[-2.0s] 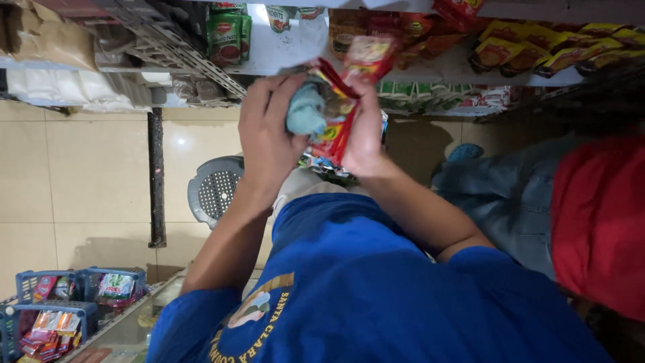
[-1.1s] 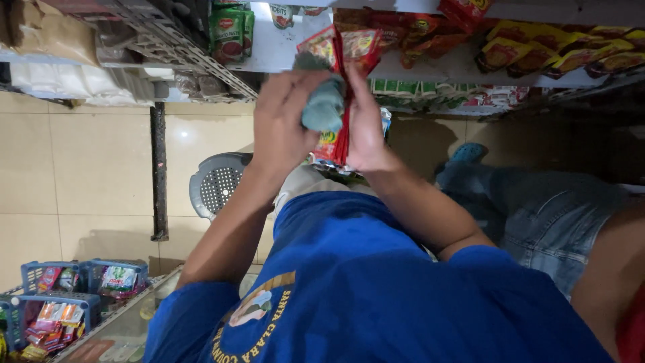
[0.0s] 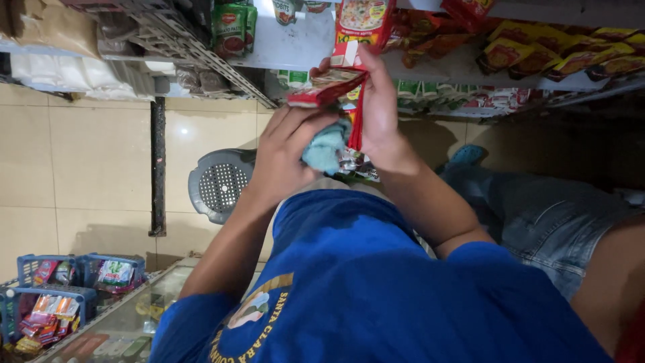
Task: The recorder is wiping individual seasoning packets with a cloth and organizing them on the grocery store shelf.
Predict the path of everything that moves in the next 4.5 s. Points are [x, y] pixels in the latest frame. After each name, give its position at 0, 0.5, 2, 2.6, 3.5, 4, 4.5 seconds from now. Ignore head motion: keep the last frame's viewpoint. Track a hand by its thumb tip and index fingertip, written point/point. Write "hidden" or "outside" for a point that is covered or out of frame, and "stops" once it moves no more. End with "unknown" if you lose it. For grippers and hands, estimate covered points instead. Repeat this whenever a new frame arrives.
light blue cloth: [326, 148] [334, 148] [327, 105] [333, 106] [336, 123] [339, 178] [311, 115]
bunch of red Ginisa seasoning packets: [348, 71] [350, 70] [330, 70] [329, 76] [333, 65] [357, 75] [327, 56]
left hand: [336, 155]/[335, 115] [342, 151]/[344, 114] [326, 110]/[325, 72] [322, 100]/[329, 71] [323, 121]/[335, 84] [357, 178]/[354, 142] [333, 120]/[311, 83]
right hand: [366, 52]/[331, 53] [362, 57]/[338, 48] [354, 66]/[332, 62] [357, 71]/[336, 74] [355, 61]/[333, 57] [395, 35]/[354, 42] [347, 68]/[311, 71]

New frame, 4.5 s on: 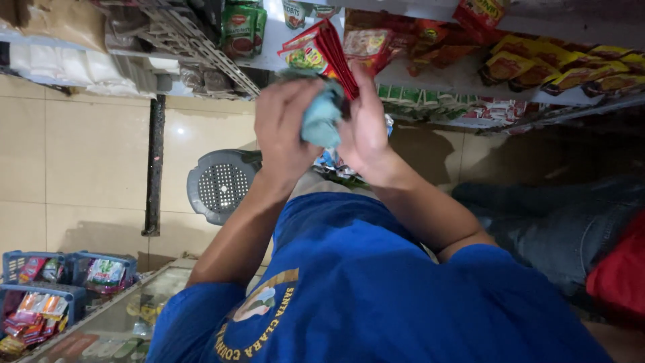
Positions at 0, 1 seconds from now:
light blue cloth: [321, 114] [265, 80]
bunch of red Ginisa seasoning packets: [338, 55] [340, 70]
left hand: [341, 120]/[322, 81] [271, 72]/[261, 51]
right hand: [358, 69]/[321, 70] [361, 61]/[336, 52]

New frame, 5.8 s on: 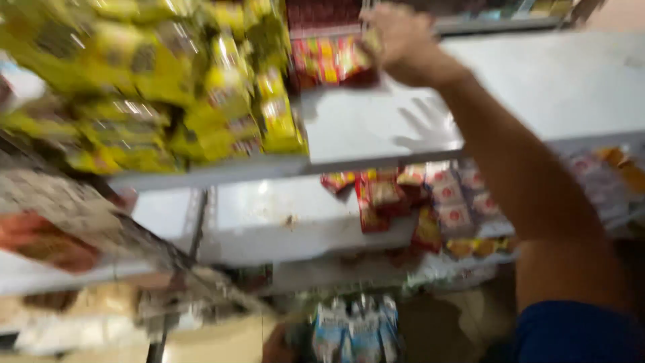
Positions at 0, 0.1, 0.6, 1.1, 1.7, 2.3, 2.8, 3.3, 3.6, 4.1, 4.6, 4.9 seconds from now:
light blue cloth: hidden [301, 318] [315, 324] [323, 333] [303, 290] [335, 354] [340, 346] [333, 342] [357, 336] [375, 349] [366, 349] [381, 353]
bunch of red Ginisa seasoning packets: [384, 191] [384, 191] [395, 169] [393, 172] [366, 284] [344, 287] [370, 289] [375, 288] [359, 279] [367, 276] stops
right hand: [355, 49]/[362, 23] [393, 76]/[386, 56] [397, 157]/[409, 147] [380, 173]/[399, 151] [386, 294]/[358, 271] [367, 267]/[326, 264] [369, 290]/[340, 271] [382, 264]/[348, 272] [377, 265]/[339, 264] [384, 263]/[347, 243] [388, 258]/[353, 247] [384, 257]/[344, 260]

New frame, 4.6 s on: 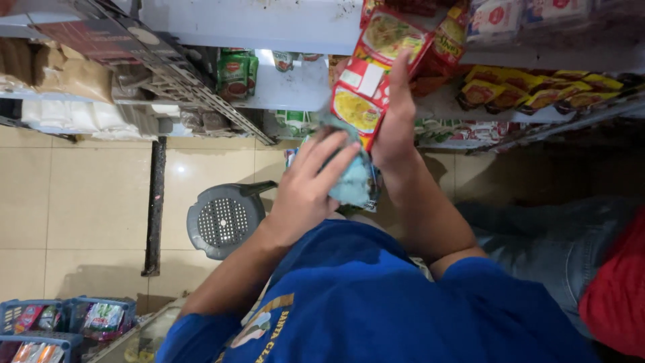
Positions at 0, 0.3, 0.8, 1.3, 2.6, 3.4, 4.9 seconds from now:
light blue cloth: [348, 169] [364, 176] [346, 179] [322, 127] [332, 184] [293, 118] [204, 70]
bunch of red Ginisa seasoning packets: [373, 79] [369, 72] [368, 83] [348, 116] [358, 90] [318, 125] [281, 95]
left hand: [341, 180]/[358, 144] [364, 191]/[373, 158] [345, 186]/[353, 152] [302, 131]/[338, 102] [337, 184]/[337, 153] [291, 122]/[300, 94] [213, 76]/[215, 39]
right hand: [407, 65]/[362, 48] [403, 54]/[347, 55] [397, 62]/[334, 73] [339, 134]/[326, 134] [373, 58]/[338, 59] [318, 102]/[298, 116] [286, 64]/[268, 76]

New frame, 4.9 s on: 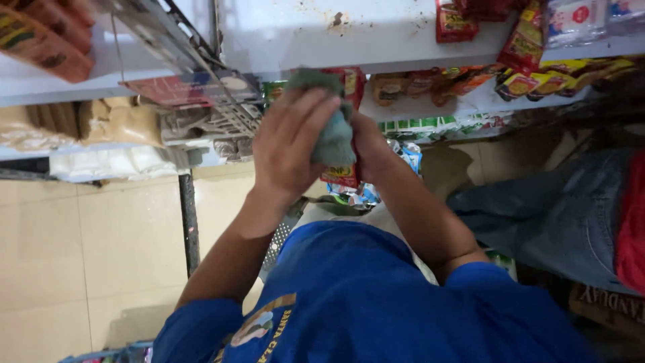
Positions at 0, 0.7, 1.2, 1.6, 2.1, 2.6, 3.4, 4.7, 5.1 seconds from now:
light blue cloth: [331, 123] [345, 163] [342, 177] [354, 177] [423, 150] [447, 136] [433, 167] [423, 199] [424, 169]
bunch of red Ginisa seasoning packets: [348, 126] [337, 87] [370, 85] [393, 83] [411, 83] [437, 121] [445, 122] [435, 121] [415, 112]
left hand: [338, 127]/[341, 96] [337, 164]/[349, 129] [354, 192]/[354, 151] [370, 184]/[362, 144] [411, 149]/[442, 126] [456, 137]/[462, 110] [438, 175]/[451, 138] [437, 202]/[438, 170] [435, 167]/[431, 136]
right hand: [354, 98]/[332, 110] [339, 96]/[317, 90] [392, 53]/[360, 53] [411, 64]/[380, 64] [438, 84]/[401, 91] [454, 108]/[424, 109] [455, 102]/[435, 103] [460, 96]/[423, 93] [428, 120]/[412, 116]

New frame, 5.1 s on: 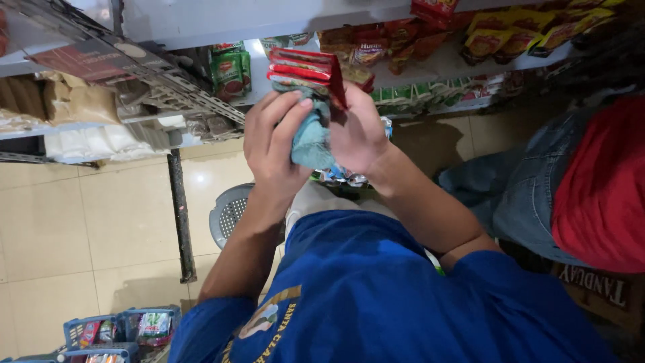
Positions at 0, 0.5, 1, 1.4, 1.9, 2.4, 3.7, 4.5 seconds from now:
light blue cloth: [310, 136] [258, 113] [301, 98] [333, 187] [335, 178] [336, 172] [310, 88] [327, 155]
bunch of red Ginisa seasoning packets: [314, 76] [342, 89] [341, 117] [355, 81] [367, 80] [353, 74] [332, 109] [359, 95]
left hand: [320, 134]/[316, 99] [290, 107]/[254, 79] [302, 115]/[308, 73] [328, 164]/[333, 144] [331, 152]/[335, 133] [336, 145]/[336, 128] [292, 105]/[318, 62] [329, 169]/[341, 131]
right hand: [330, 84]/[311, 80] [347, 85]/[319, 76] [342, 99]/[306, 114] [359, 72]/[323, 66] [365, 102]/[322, 71] [337, 83]/[308, 64] [328, 163]/[313, 156] [367, 141]/[360, 138]

